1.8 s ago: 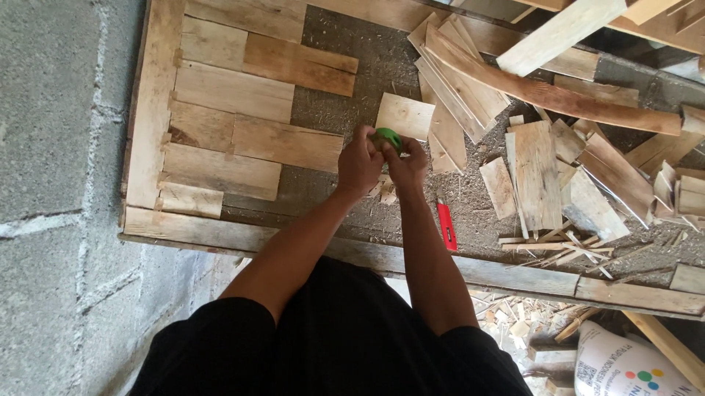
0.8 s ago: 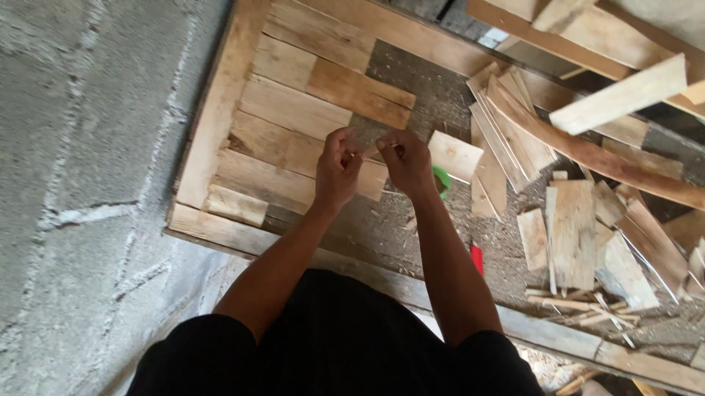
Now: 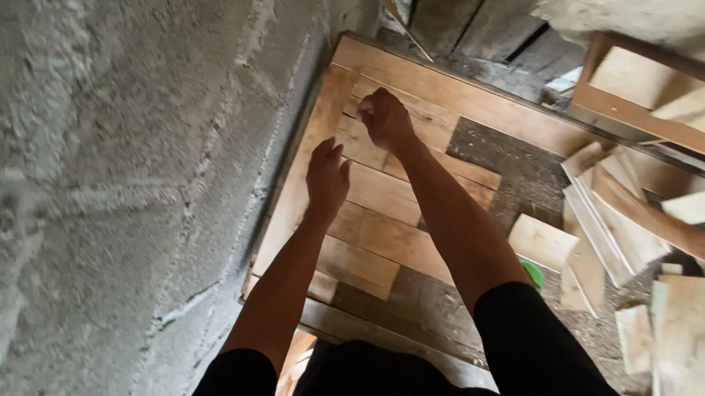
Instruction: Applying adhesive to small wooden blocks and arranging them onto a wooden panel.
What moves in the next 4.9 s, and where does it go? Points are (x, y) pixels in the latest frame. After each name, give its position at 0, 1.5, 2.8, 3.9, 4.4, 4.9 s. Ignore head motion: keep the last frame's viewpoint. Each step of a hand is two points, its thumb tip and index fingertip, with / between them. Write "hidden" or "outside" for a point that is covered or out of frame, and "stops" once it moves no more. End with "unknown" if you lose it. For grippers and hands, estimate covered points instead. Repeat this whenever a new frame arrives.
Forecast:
small tan strip: (350, 128) (336, 108) hidden hidden hidden hidden
left hand: (347, 161)/(339, 146) (352, 147)/(338, 119) (368, 264)/(361, 249) (470, 376)/(469, 365) (498, 391)/(497, 375) (506, 393)/(499, 370)
right hand: (361, 113)/(362, 113) (336, 107)/(346, 93) (394, 259)/(394, 256) (511, 367)/(513, 361) (516, 380)/(527, 367) (511, 372)/(518, 364)

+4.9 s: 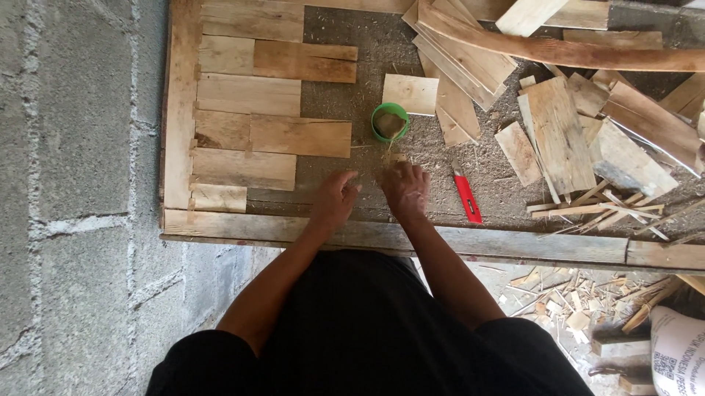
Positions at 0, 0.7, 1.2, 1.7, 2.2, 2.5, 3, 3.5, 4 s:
small tan strip: hidden (387, 167) (400, 144) (396, 131) (399, 131) (399, 132) (400, 130) (395, 129) (390, 130)
left hand: (359, 186)/(354, 174) (380, 165)/(384, 165) (395, 148)/(395, 147) (385, 129)/(384, 133) (400, 127)/(370, 129) (395, 124)/(371, 129) (390, 125)/(387, 124) (385, 131)/(382, 125) (385, 128)/(374, 120)
right hand: (384, 184)/(389, 175) (388, 171)/(385, 163) (407, 146)/(408, 145) (406, 130)/(414, 131) (401, 128)/(416, 130) (411, 137)/(425, 135) (408, 127)/(421, 117) (403, 121)/(412, 108) (393, 122)/(407, 106)

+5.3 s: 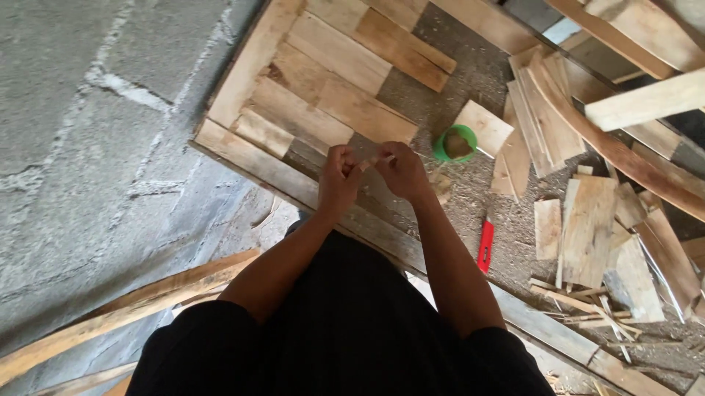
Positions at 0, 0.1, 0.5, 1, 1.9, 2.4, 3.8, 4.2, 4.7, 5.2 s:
small tan strip: (369, 163) (349, 160) (243, 143) (148, 121) (143, 109) (143, 107) (192, 128) stops
left hand: (363, 164)/(352, 149) (344, 164)/(335, 148) (259, 152)/(244, 139) (211, 160)/(188, 144) (208, 143)/(168, 117) (202, 143)/(168, 121) (283, 180)/(273, 160) (295, 184)/(288, 164) (295, 183)/(290, 165) (307, 191)/(302, 173)
right hand: (376, 157)/(381, 146) (356, 157)/(359, 153) (267, 145)/(277, 145) (174, 111)/(179, 106) (174, 111)/(184, 108) (175, 113)/(184, 99) (423, 223)/(429, 216) (427, 201)/(433, 196) (416, 193)/(422, 189) (418, 191)/(421, 194)

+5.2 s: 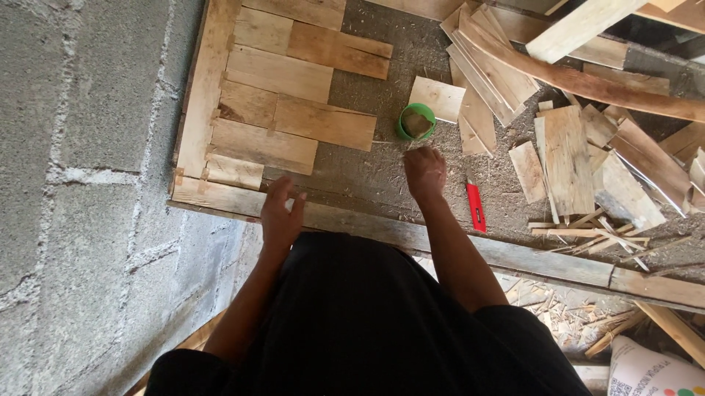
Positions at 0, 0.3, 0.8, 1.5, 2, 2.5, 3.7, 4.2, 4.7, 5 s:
small tan strip: (411, 158) (412, 159) (414, 157) (440, 133) (440, 123) (440, 120) (448, 115) (446, 117) (438, 114) (435, 114)
left hand: (302, 194)/(292, 180) (350, 176)/(353, 171) (407, 153)/(405, 155) (438, 132)/(437, 124) (433, 122)/(441, 117) (437, 118)/(414, 113) (439, 112)/(438, 109) (433, 115)/(431, 108) (436, 113)/(425, 104) (433, 115)/(423, 103)
right hand: (405, 157)/(408, 160) (417, 156)/(411, 157) (434, 159)/(422, 151) (443, 136)/(442, 133) (445, 121)/(443, 117) (443, 121)/(458, 114) (456, 111)/(469, 98) (463, 107)/(463, 97) (441, 111)/(449, 102) (438, 111)/(447, 105)

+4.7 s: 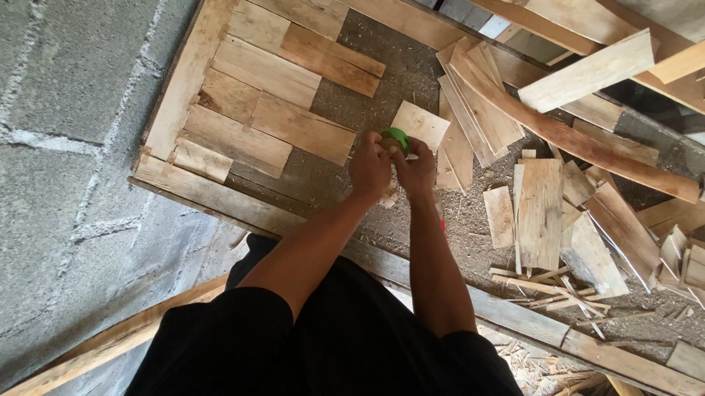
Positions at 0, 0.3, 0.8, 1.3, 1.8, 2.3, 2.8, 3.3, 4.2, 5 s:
small tan strip: (391, 151) (389, 150) (372, 153) (331, 126) (300, 95) (242, 4) hidden hidden hidden hidden
left hand: (388, 149)/(380, 138) (386, 150)/(378, 137) (363, 150)/(351, 134) (326, 131)/(320, 114) (303, 100)/(301, 104) outside outside outside outside outside
right hand: (394, 148)/(406, 140) (392, 147)/(403, 143) (399, 144)/(407, 141) (343, 129)/(347, 131) (302, 85)/(304, 83) (341, 160)/(342, 156) (354, 177)/(357, 169) stops

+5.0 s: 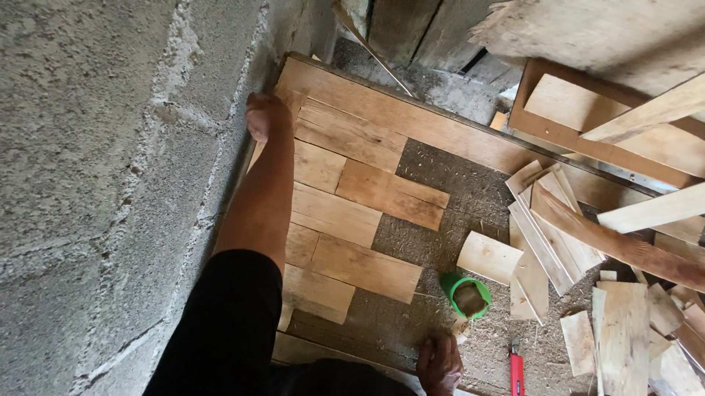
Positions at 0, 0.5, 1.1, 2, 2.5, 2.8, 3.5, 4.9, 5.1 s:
green plastic cup: (467, 296) (467, 296) (467, 296) (467, 296) (467, 296) (467, 296) (467, 296) (485, 315) (523, 323)
long thin wooden slat: (529, 280) (529, 280) (529, 280) (529, 280) (529, 280) (529, 280) (537, 281) outside outside
pale square wood piece: (489, 259) (489, 259) (489, 259) (489, 259) (489, 259) (489, 259) (489, 259) (500, 278) (504, 273)
left hand: (289, 104)/(277, 101) (308, 115)/(286, 83) (321, 130)/(287, 87) (323, 251)/(291, 206) (368, 373)/(358, 333) (375, 382)/(366, 346) (375, 377)/(365, 345) (480, 327)/(502, 295) (518, 341)/(537, 302)
right hand: (429, 339)/(432, 331) (428, 339)/(431, 331) (429, 341)/(431, 338) (432, 354)/(434, 352) (501, 336)/(510, 335) (524, 304)/(536, 300) (532, 322)/(568, 304) outside outside

